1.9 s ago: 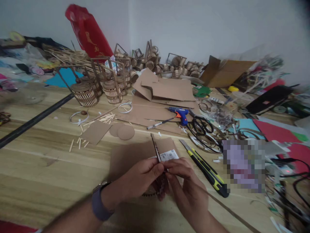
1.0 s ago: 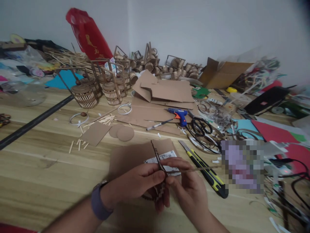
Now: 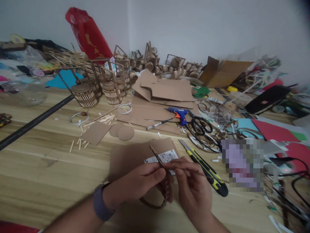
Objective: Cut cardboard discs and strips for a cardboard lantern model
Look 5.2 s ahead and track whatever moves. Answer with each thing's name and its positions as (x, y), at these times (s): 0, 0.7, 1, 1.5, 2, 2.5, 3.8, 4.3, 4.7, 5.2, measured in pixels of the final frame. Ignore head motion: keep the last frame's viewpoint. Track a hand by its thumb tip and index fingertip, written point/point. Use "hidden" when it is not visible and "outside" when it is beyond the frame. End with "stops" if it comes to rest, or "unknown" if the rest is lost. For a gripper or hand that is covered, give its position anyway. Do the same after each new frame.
curled corrugated cardboard strip: (167, 191) (164, 199) (165, 202) (156, 189) (168, 168) (165, 162) (164, 164) (165, 165) (162, 160) (158, 160)
long thin brown paper strip: (203, 175) (192, 172) (192, 167) (221, 160) (203, 177) (213, 202) (210, 170) (200, 162) (203, 169) (196, 175)
left hand: (169, 168)/(176, 183) (170, 173)/(169, 192) (170, 174)/(168, 193) (169, 160)/(168, 177) (169, 169)/(160, 189) (175, 169)/(171, 182) (167, 164)/(162, 181) (166, 168)/(167, 183) (166, 159)/(161, 177) (165, 166)/(165, 174)
right hand: (177, 166)/(172, 168) (174, 167)/(170, 171) (176, 166)/(174, 169) (167, 168)/(165, 165) (173, 169)/(171, 169) (175, 173)/(175, 175) (178, 167)/(171, 164) (183, 163)/(176, 162) (176, 165)/(172, 167) (169, 169)/(168, 170)

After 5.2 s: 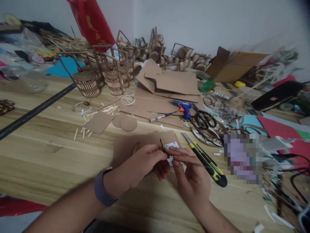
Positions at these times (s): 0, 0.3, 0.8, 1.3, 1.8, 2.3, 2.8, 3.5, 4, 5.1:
curled corrugated cardboard strip: (163, 150) (163, 150) (162, 151) (158, 148) (161, 153) (163, 154) (169, 159) (171, 156) (172, 156) (144, 128)
long thin brown paper strip: (201, 166) (206, 169) (208, 154) (214, 188) (203, 159) (202, 161) (195, 159) (189, 168) (204, 163) (204, 141)
left hand: (170, 156)/(169, 163) (167, 153)/(167, 162) (166, 158)/(166, 163) (163, 155)/(163, 167) (163, 163)/(162, 171) (176, 156)/(166, 166) (180, 162)/(168, 172) (181, 158)/(172, 171) (179, 156)/(173, 168) (168, 159)/(160, 177)
right hand: (173, 159)/(173, 160) (172, 159)/(171, 159) (174, 154)/(170, 153) (171, 161)/(166, 162) (173, 158)/(170, 158) (180, 158)/(177, 159) (182, 159)/(178, 156) (179, 161)/(177, 163) (182, 159)/(180, 161) (186, 143)/(184, 151)

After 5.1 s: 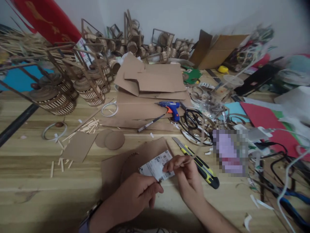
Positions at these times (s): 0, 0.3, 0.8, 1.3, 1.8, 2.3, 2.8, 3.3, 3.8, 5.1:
curled corrugated cardboard strip: (126, 162) (124, 162) (139, 154) (134, 127) (112, 123) stops
long thin brown paper strip: (193, 157) (147, 156) (246, 174) hidden hidden hidden hidden hidden hidden hidden
cardboard sheet with a white shipping label: (137, 170) (137, 170) (137, 170) (137, 170) (142, 173) (149, 147) (151, 193) (149, 186) (149, 186) (150, 175)
black and clear pen: (152, 122) (152, 122) (152, 122) (152, 122) (152, 122) (152, 122) (152, 122) (152, 122) (151, 123) (181, 181)
left hand: (160, 182)/(153, 203) (158, 183)/(152, 201) (127, 171)/(130, 167) (132, 137)/(132, 127) (132, 192)/(137, 156) (160, 176)/(131, 134) (142, 225)/(147, 219) (124, 134)/(126, 136) (131, 165)/(134, 151) (131, 204)/(133, 178)
right hand: (176, 163)/(175, 170) (157, 178)/(162, 185) (255, 186)/(240, 181) outside (175, 166)/(176, 162) (164, 199)/(160, 168) (182, 195)/(163, 179) (163, 143)/(158, 138) (149, 130)/(149, 123) (175, 180)/(170, 176)

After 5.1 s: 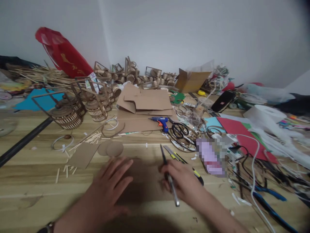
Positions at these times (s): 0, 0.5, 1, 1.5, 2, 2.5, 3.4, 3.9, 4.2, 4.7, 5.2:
black and clear pen: (170, 176) (180, 176) (179, 176) (183, 180) (183, 180) (184, 181) (182, 181) (182, 180) (183, 180) (224, 190) (183, 182)
left hand: (128, 206)/(130, 180) (127, 194)/(128, 173) (121, 189)/(126, 173) (118, 189)/(125, 183) (115, 190)/(124, 184) (115, 188)/(123, 185) (115, 188)/(122, 187) (129, 183)/(136, 185) (143, 178)/(162, 180) (143, 178)/(166, 182) (137, 181)/(149, 182)
right hand: (165, 178)/(161, 175) (174, 186)/(171, 176) (175, 181)/(170, 176) (181, 179)/(174, 179) (184, 179)/(174, 180) (183, 181)/(174, 181) (183, 179)/(174, 180) (182, 179)/(174, 181) (183, 179)/(173, 180) (208, 177)/(201, 173) (174, 180)/(172, 181)

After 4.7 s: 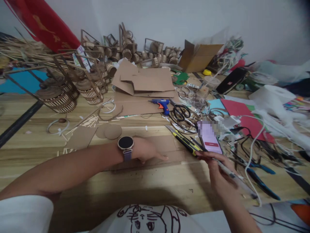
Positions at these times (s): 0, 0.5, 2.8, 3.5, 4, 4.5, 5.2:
black and clear pen: (225, 169) (183, 161) (184, 175) (187, 171) (191, 178) (189, 171) (190, 167)
left hand: (143, 159)/(165, 161) (137, 161)/(149, 162) unknown
right hand: (208, 157)/(201, 153) (174, 160)/(172, 160) (162, 167)/(162, 172) (169, 164)/(168, 169) (182, 164)/(174, 160) (177, 159)/(172, 156) (180, 155)/(173, 157)

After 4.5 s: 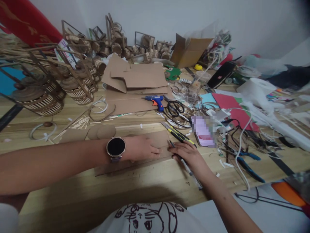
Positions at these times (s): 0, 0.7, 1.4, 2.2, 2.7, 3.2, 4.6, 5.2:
black and clear pen: (186, 165) (186, 161) (205, 162) (203, 163) (192, 164) (213, 171) (141, 183) (145, 180)
left hand: (138, 155)/(159, 162) (136, 155)/(159, 160) (134, 156)/(158, 159) (132, 158)/(158, 159) (132, 158)/(159, 160) (133, 155)/(158, 161) (116, 161)/(135, 168) (116, 165)/(134, 165)
right hand: (173, 154)/(168, 152) (176, 151)/(169, 153) (182, 152)/(176, 146) (183, 157)/(181, 159) (174, 159)/(172, 161) (189, 155)/(185, 153) (123, 174)/(121, 177) (127, 172)/(126, 177)

